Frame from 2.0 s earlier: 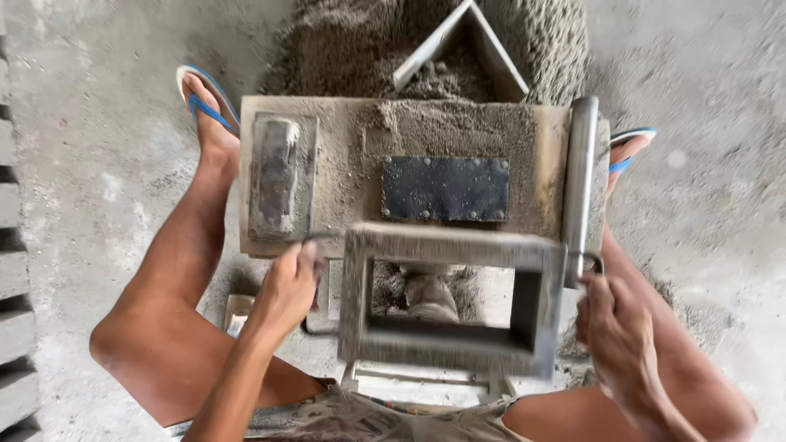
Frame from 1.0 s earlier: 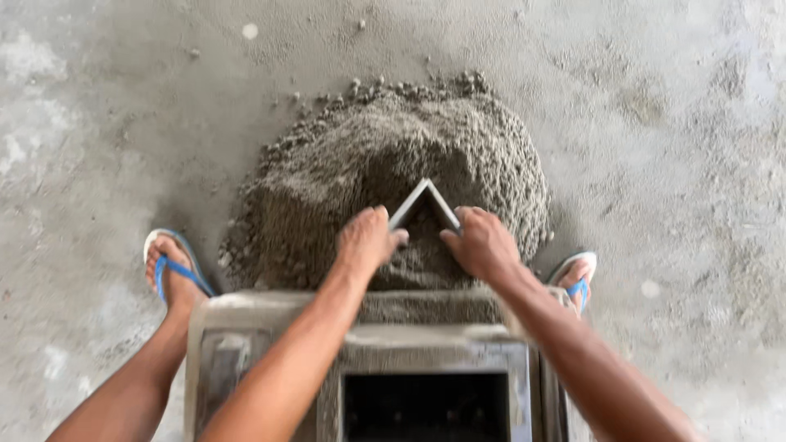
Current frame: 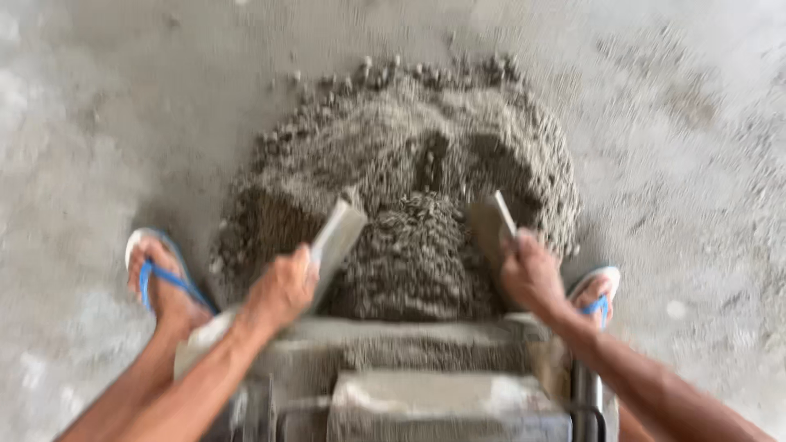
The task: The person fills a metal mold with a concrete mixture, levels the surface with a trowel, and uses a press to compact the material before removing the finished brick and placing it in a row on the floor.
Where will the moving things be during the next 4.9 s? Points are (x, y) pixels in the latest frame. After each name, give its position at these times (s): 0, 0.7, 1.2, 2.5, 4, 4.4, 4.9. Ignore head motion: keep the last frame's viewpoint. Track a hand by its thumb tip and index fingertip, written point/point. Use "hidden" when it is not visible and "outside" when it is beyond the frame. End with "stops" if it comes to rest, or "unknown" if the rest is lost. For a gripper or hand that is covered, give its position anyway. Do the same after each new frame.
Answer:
flat scraper plate: (334, 246) (368, 222) (387, 356) (264, 367) (377, 409) outside outside
flat scraper plate: (495, 233) (483, 223) (620, 306) (571, 398) outside outside outside
left hand: (317, 277)/(308, 264) (367, 270)/(362, 259) outside outside/(242, 418) outside outside outside
right hand: (505, 257)/(509, 263) (481, 252)/(473, 269) (614, 402)/(576, 405) outside outside outside outside

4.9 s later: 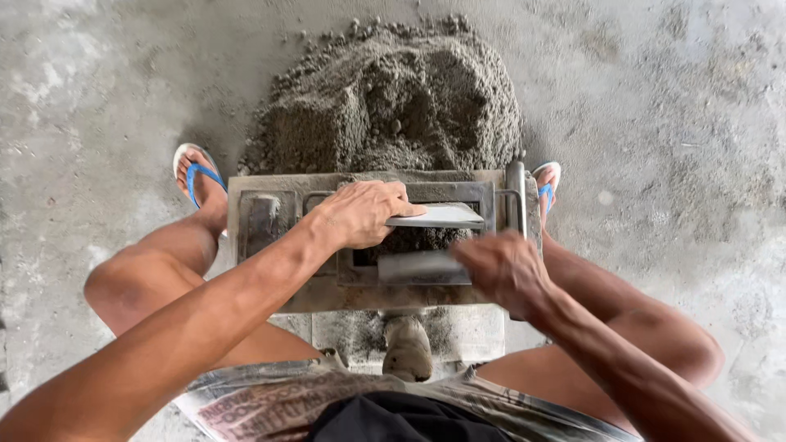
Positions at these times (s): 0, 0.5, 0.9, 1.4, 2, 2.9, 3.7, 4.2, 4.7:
flat scraper plate: (432, 216) (359, 86) (351, 86) (358, 91) (336, 92) (379, 190) (342, 161) (415, 59) (382, 123)
flat scraper plate: (421, 266) (420, 138) (376, 160) (411, 164) (413, 144) (461, 180) (525, 220) (512, 72) (470, 110)
left hand: (391, 229)/(418, 219) (342, 115)/(348, 99) (335, 105)/(339, 96) (342, 105)/(349, 100) (322, 100)/(323, 92) (367, 258)/(361, 228) (315, 217)/(330, 180) (396, 89)/(401, 72) (523, 115)/(506, 131)
right hand: (471, 269)/(470, 272) (441, 131)/(442, 132) (392, 148)/(398, 151) (426, 154)/(428, 158) (418, 125)/(425, 134) (495, 235)/(479, 203) (552, 254)/(552, 266) (518, 84)/(520, 91) (595, 111)/(570, 128)

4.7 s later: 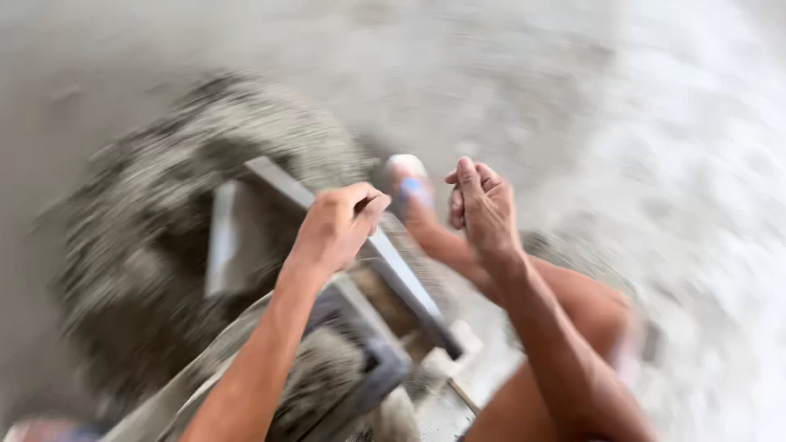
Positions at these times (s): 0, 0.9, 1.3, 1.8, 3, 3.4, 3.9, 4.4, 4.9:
steel pipe: (405, 285) (405, 285) (405, 285) hidden (466, 294) (495, 326) (419, 385) outside (370, 436)
wooden press block with handle: hidden hidden outside outside (336, 350) (339, 340) (338, 360) (327, 336) (328, 339)
left hand: (388, 207)/(380, 227) outside/(531, 416) outside outside (406, 393)/(364, 354) (411, 372)/(374, 337) (388, 429)/(334, 336) (310, 430)/(271, 349) (313, 427)/(272, 353)
right hand: (466, 167)/(450, 190) (508, 412)/(464, 356) outside outside (490, 382)/(492, 375) (491, 319)/(485, 343) outside/(411, 409) outside (344, 422)/(355, 441)

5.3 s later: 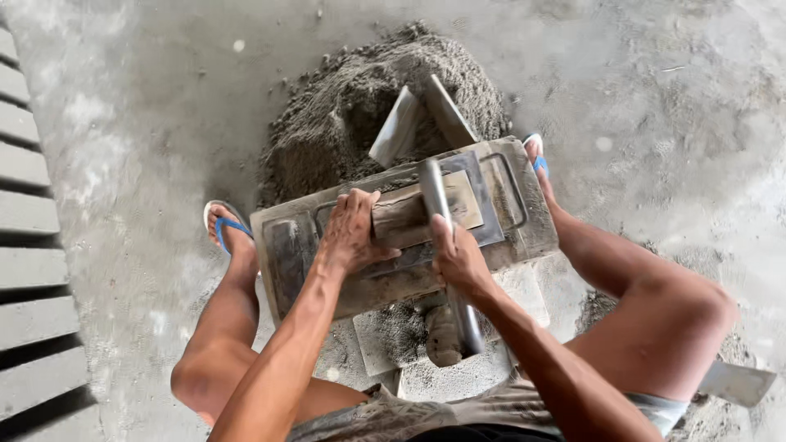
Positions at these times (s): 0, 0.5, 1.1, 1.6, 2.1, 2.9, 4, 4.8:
steel pipe: (450, 255) (451, 221) (467, 257) (504, 219) (493, 201) stops
wooden press block with handle: (415, 214) (410, 216) (407, 221) (417, 218) (399, 206) (275, 441) (295, 352) (295, 352)
wide steel trowel: (734, 383) (734, 383) (734, 383) hidden hidden hidden hidden (698, 390)
left hand: (396, 266)/(378, 203) (397, 265)/(376, 204) (396, 269)/(370, 208) (441, 241)/(412, 208) (410, 233)/(393, 202) outside/(261, 441) (421, 261)/(384, 230) outside
right hand: (438, 223)/(434, 254) (433, 222)/(435, 248) (454, 226)/(447, 260) (529, 220)/(533, 232) (445, 210)/(425, 187) outside/(243, 441) (381, 185)/(383, 154) (697, 380)/(685, 394)

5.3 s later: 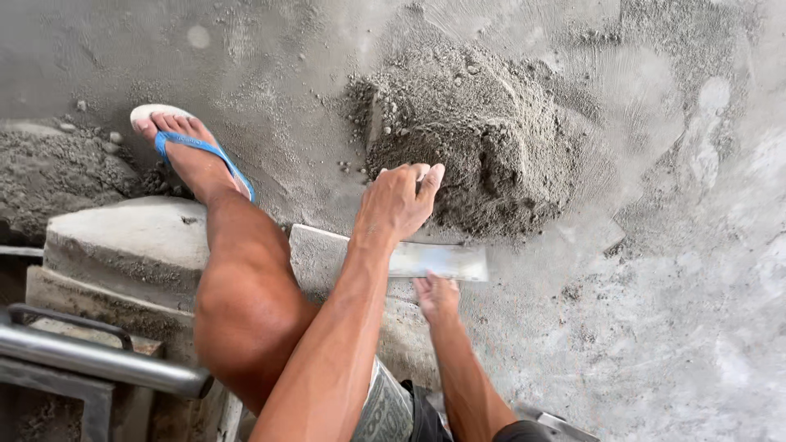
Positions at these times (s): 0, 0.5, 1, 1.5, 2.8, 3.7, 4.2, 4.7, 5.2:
wide steel trowel: (405, 259) (215, 214) (398, 134) outside (12, 352) outside outside (4, 348) (1, 309)
left hand: (441, 175)/(427, 180) outside (173, 166)/(209, 141) outside outside outside outside (7, 415)/outside outside
right hand: (431, 281)/(444, 282) (260, 207)/(276, 205) (408, 163)/(421, 155) (96, 371)/(98, 348) (88, 313)/(74, 256) (56, 299)/(54, 275) (0, 398)/(11, 369) (86, 308)/(81, 264) (79, 278)/(85, 255)

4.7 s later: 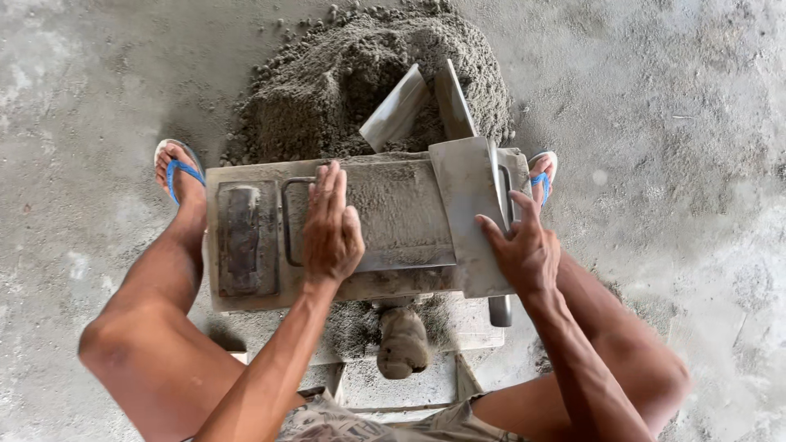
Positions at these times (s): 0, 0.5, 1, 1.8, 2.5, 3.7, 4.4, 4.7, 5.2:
wide steel trowel: (474, 217) (466, 179) (476, 213) (485, 206) (514, 208) (705, 413) stops
dark press plate with handle: (247, 238) (247, 238) (247, 238) (247, 238) (247, 238) (247, 238) (246, 238) (393, 218) (430, 213)
left hand: (351, 216)/(346, 179) (350, 212)/(345, 173) (341, 212)/(339, 173) (349, 219)/(346, 181) (379, 221)/(385, 180) (455, 227)/(442, 244) (258, 228)/(225, 233) (405, 248)/(384, 213) (453, 247)/(435, 210)
right hand: (482, 228)/(512, 204) (480, 197)/(493, 187) (481, 232)/(509, 228) (494, 217)/(522, 204) (511, 224)/(522, 222) (492, 241)/(497, 250) (553, 249)/(561, 237) (526, 248)/(513, 255) (533, 241)/(517, 242)

